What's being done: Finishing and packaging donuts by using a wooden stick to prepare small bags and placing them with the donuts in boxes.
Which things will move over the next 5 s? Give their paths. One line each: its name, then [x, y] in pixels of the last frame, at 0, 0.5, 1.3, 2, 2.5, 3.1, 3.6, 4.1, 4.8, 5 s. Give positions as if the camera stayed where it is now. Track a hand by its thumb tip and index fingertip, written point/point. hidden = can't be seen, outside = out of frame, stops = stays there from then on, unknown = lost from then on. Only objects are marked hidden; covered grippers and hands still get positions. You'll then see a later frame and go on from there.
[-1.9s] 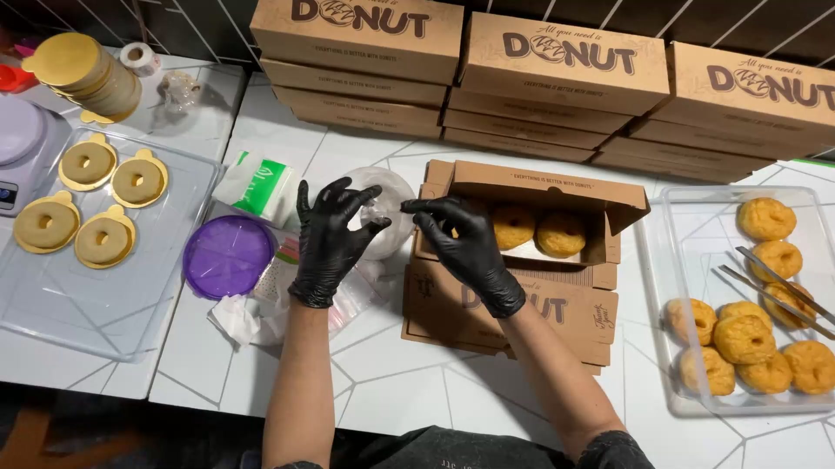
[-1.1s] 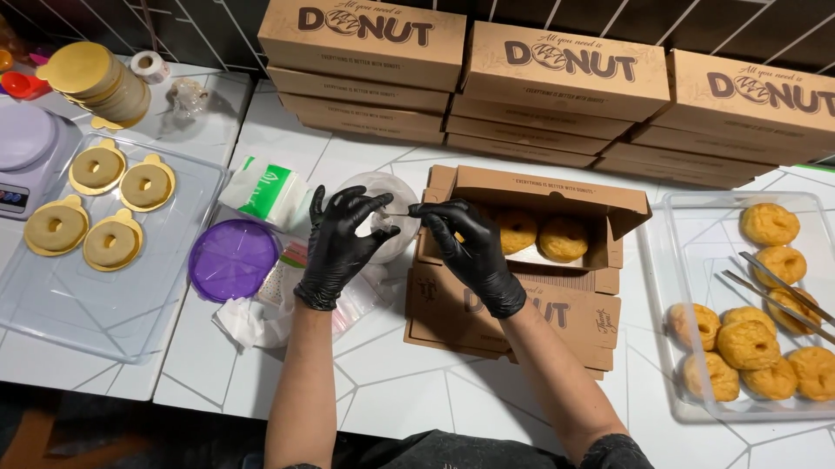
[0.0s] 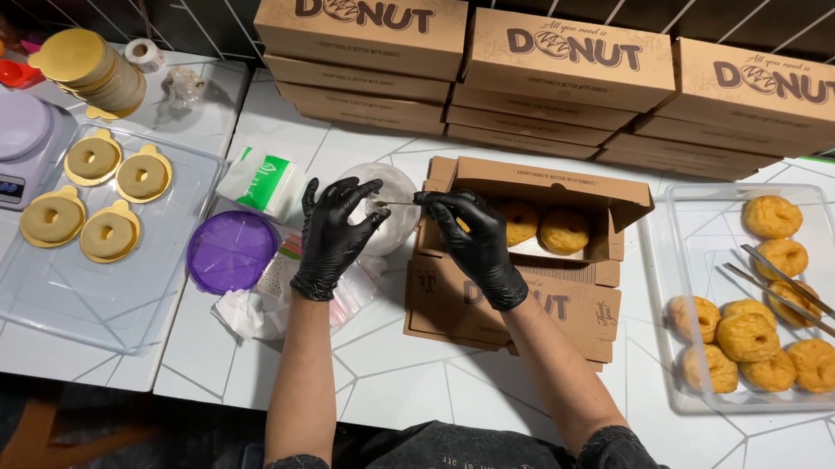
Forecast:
small thin gold spoon: [407, 203] [410, 211] [411, 200] [394, 233] [398, 221] [385, 233] [407, 212] [427, 194] [406, 204] [411, 201]
small clear plastic bag: [370, 207] [359, 198] [353, 193] [355, 192] [345, 190] [351, 191] [353, 194] [367, 202] [373, 208] [373, 206]
left hand: [389, 212]/[379, 182] [375, 198]/[364, 173] [370, 192]/[355, 172] [371, 192]/[355, 169] [363, 189]/[348, 166] [367, 191]/[353, 167] [367, 193]/[356, 168] [382, 210]/[378, 182] [389, 216]/[383, 186] [389, 214]/[382, 184]
right hand: [435, 203]/[427, 199] [417, 201]/[412, 201] [425, 201]/[415, 194] [403, 221]/[397, 219] [418, 197]/[404, 199] [397, 220]/[384, 218] [436, 190]/[419, 192] [465, 176]/[451, 178] [434, 205]/[424, 199] [445, 196]/[436, 193]

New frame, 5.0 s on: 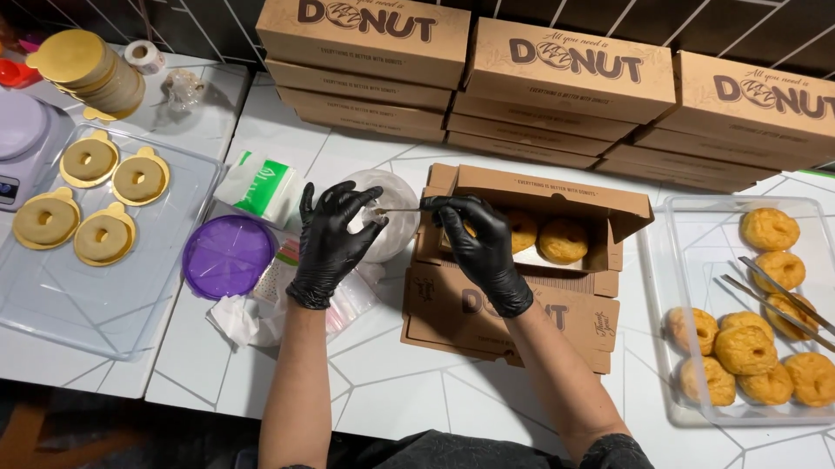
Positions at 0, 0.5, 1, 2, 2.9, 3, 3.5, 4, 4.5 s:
small thin gold spoon: [410, 210] [411, 208] [376, 238] [417, 212] [409, 212] [410, 210] [408, 214] [418, 201] [419, 201]
small clear plastic bag: [370, 214] [370, 211] [347, 198] [352, 204] [377, 219] [379, 218] [378, 214] [383, 212] [374, 208]
left hand: [387, 221]/[380, 191] [384, 219]/[378, 190] [366, 201]/[349, 172] [371, 207]/[360, 179] [396, 228]/[390, 193] [400, 230]/[391, 193] [396, 224]/[388, 188] [400, 222]/[395, 180] [390, 214]/[383, 183]
right hand: [444, 205]/[434, 202] [446, 203]/[438, 200] [390, 239]/[384, 235] [458, 189]/[442, 191] [431, 204]/[421, 201] [431, 202]/[422, 198] [435, 205]/[424, 206] [465, 191]/[442, 188] [470, 190]/[449, 191]

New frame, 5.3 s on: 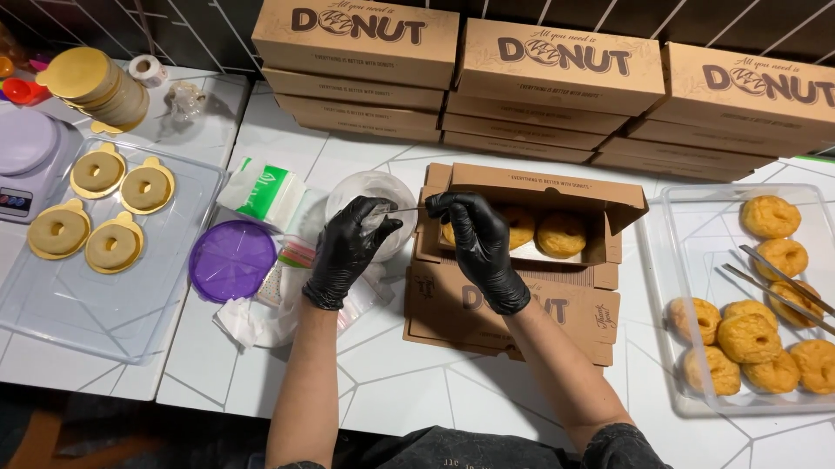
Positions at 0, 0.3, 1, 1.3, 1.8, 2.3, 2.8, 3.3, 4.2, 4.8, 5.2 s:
small thin gold spoon: [412, 208] [413, 201] [409, 215] [406, 211] [422, 197] [381, 241] [400, 224] [430, 195] [406, 208] stops
small clear plastic bag: [377, 218] [378, 213] [369, 219] [362, 214] [358, 206] [350, 200] [347, 200] [361, 207] [372, 216] [367, 216] [355, 204]
left hand: [400, 221]/[394, 205] [378, 213]/[395, 191] [399, 225]/[392, 191] [393, 216]/[382, 182] [383, 208]/[367, 186] [369, 200]/[353, 179] [363, 198]/[348, 182] [381, 210]/[367, 186] [393, 221]/[385, 195] [390, 218]/[380, 196] [373, 203]/[362, 182]
right hand: [452, 201]/[435, 202] [460, 194]/[441, 195] [454, 205]/[439, 213] [453, 205]/[436, 212] [480, 196]/[460, 196] [393, 230]/[385, 229] [432, 203]/[415, 204] [478, 177]/[461, 178] [436, 205]/[426, 202] [451, 195]/[441, 197] [426, 205]/[420, 201]

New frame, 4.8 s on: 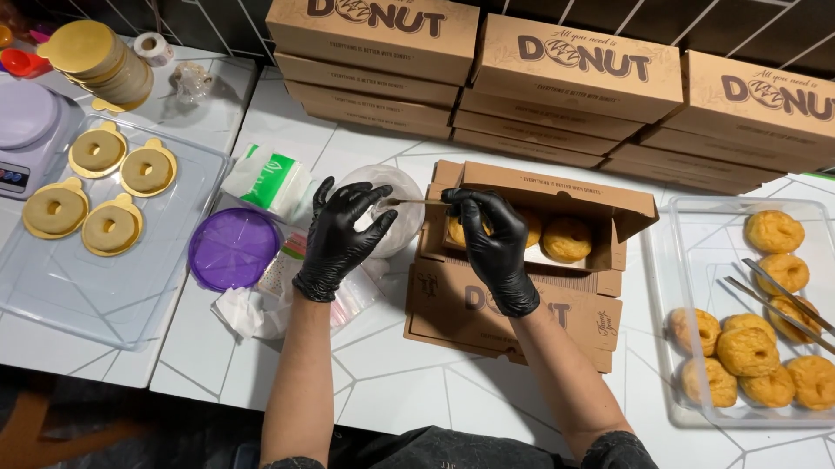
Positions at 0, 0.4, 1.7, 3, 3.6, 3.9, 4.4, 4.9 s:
small thin gold spoon: [420, 202] [416, 204] [417, 213] [403, 226] [433, 196] [425, 199] stops
small clear plastic bag: [374, 212] [362, 200] [358, 195] [357, 194] [367, 202] [381, 207] stops
left hand: [397, 215]/[388, 193] [381, 200]/[371, 177] [373, 196]/[363, 171] [370, 195]/[360, 170] [383, 206]/[374, 176] [395, 216]/[388, 185] [402, 220]/[398, 185] [402, 217]/[399, 184]
right hand: [462, 196]/[453, 197] [435, 205]/[430, 200] [457, 190]/[441, 194] [426, 203]/[413, 210] [484, 179]/[468, 181] [468, 184]/[453, 183] [462, 191]/[444, 189] [464, 190]/[444, 193]

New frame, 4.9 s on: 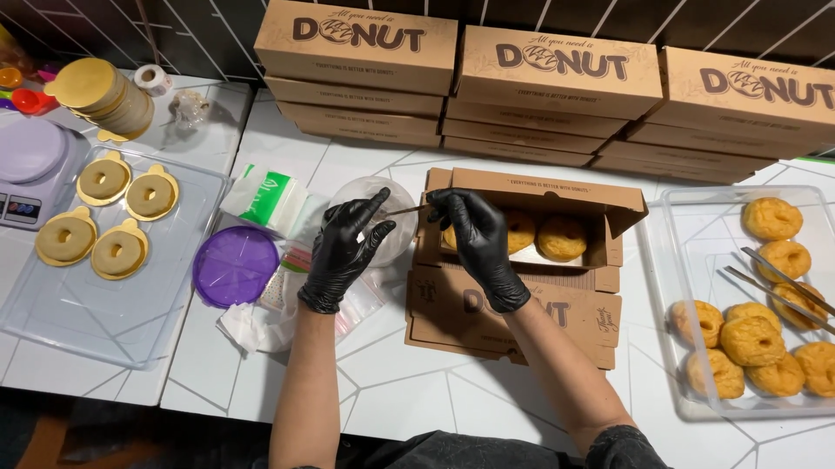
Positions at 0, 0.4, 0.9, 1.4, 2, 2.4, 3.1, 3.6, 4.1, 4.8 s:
small thin gold spoon: [412, 210] [413, 202] [409, 211] [410, 211] [397, 223] [385, 249] hidden hidden hidden hidden
small clear plastic bag: [374, 220] [377, 217] [375, 219] [379, 222] [348, 207] [349, 214] [369, 239] [384, 245] [385, 235] [385, 238]
left hand: [394, 224]/[389, 192] [392, 223]/[383, 182] [386, 222]/[384, 183] [391, 228]/[393, 190] [360, 203]/[361, 180] [367, 211]/[361, 197] [391, 239]/[371, 235] [403, 248]/[385, 242] [406, 247]/[400, 227] [400, 251]/[396, 229]
right hand: [452, 195]/[432, 199] [456, 193]/[438, 188] [452, 201]/[434, 206] [456, 198]/[436, 205] [417, 212]/[404, 211] [400, 233]/[390, 231] [402, 248]/[395, 242] [394, 248]/[393, 243] [412, 240]/[398, 230] [410, 241]/[397, 233]

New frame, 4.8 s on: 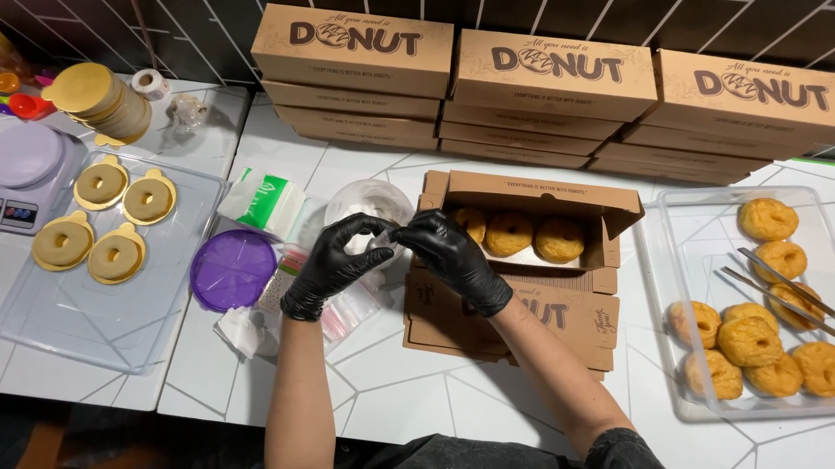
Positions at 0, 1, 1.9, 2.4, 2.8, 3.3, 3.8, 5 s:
small clear plastic bag: [381, 240] [344, 220] [372, 237] [378, 235] [355, 216] [350, 215] [374, 236] hidden
left hand: [396, 252]/[392, 231] [369, 216]/[353, 200] [398, 240]/[393, 226] [400, 240]/[401, 221] [369, 213]/[373, 191] [378, 212]/[365, 180] [392, 224]/[380, 225] [390, 229]/[386, 228]
right hand: [406, 243]/[393, 235] [396, 233]/[387, 233] [397, 242]/[394, 239] [402, 233]/[398, 222] [394, 234]/[390, 228] [392, 258]/[391, 253] [392, 247]/[388, 231] [389, 243]/[392, 238]

